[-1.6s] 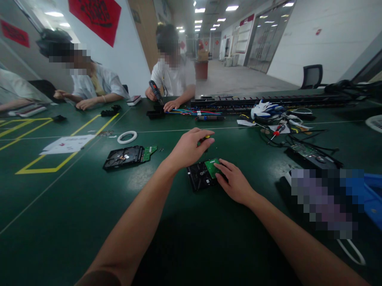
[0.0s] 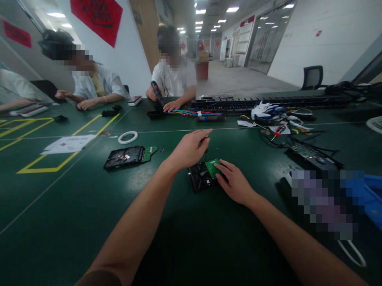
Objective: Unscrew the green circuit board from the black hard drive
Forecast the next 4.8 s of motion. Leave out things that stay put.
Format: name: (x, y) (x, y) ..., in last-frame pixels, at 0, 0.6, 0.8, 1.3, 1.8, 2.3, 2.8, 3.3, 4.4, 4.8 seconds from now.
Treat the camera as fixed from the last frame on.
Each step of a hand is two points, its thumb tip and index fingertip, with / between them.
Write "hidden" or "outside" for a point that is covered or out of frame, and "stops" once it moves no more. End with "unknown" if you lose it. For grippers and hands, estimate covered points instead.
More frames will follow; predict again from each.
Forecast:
left hand: (209, 138)/(215, 129) (214, 142)/(214, 137) (214, 142)/(215, 136) (214, 142)/(215, 136) (213, 138)/(216, 134) (210, 139)/(215, 135) (211, 139)/(214, 138) (209, 138)/(215, 133) (209, 140)/(216, 134) (208, 140)/(217, 136)

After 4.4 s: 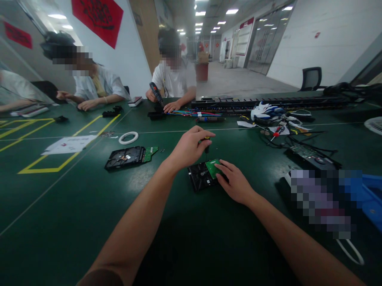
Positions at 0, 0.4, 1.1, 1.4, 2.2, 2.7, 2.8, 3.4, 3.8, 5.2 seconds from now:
left hand: (209, 140)/(216, 135) (208, 140)/(217, 136) (215, 146)/(208, 142) (215, 147)/(205, 143) (215, 145)/(209, 141) (210, 142)/(214, 135) (211, 141)/(215, 134) (208, 138)/(216, 134) (206, 137)/(213, 132) (209, 139)/(216, 136)

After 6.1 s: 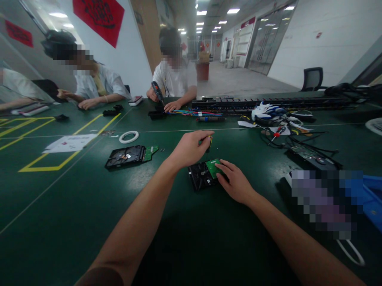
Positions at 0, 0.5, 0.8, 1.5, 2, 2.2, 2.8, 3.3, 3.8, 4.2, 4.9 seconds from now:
left hand: (210, 138)/(217, 134) (212, 139)/(216, 137) (209, 137)/(216, 132) (209, 136)/(217, 134) (215, 141)/(216, 141) (216, 143)/(214, 143) (217, 145)/(210, 144) (210, 140)/(216, 135) (209, 140)/(219, 134) (215, 144)/(216, 138) (210, 140)/(218, 132)

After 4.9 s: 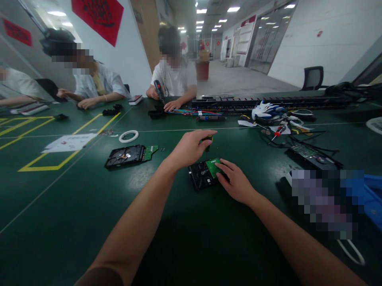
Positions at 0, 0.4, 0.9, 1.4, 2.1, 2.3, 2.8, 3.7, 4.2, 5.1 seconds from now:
left hand: (210, 140)/(218, 132) (208, 138)/(216, 133) (206, 137)/(214, 129) (214, 142)/(208, 139) (206, 139)/(215, 132) (207, 139)/(215, 132) (211, 139)/(210, 133) (209, 140)/(217, 131) (210, 140)/(213, 133) (214, 142)/(206, 138)

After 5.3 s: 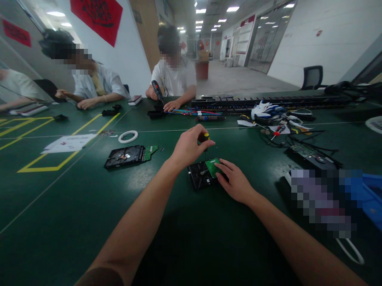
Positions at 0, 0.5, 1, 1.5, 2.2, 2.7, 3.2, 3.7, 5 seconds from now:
left hand: (213, 142)/(207, 137) (214, 142)/(212, 137) (212, 139)/(213, 130) (215, 141)/(210, 137) (210, 141)/(216, 133) (212, 141)/(213, 134) (210, 137)/(214, 130) (211, 139)/(216, 133) (214, 142)/(218, 135)

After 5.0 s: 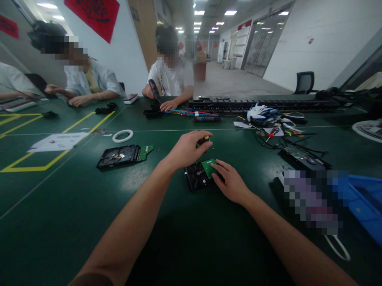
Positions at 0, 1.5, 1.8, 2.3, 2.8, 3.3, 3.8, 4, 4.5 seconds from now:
left hand: (211, 143)/(215, 136) (206, 138)/(211, 132) (203, 139)/(212, 130) (204, 138)/(211, 130) (209, 140)/(212, 133) (207, 140)/(213, 131) stops

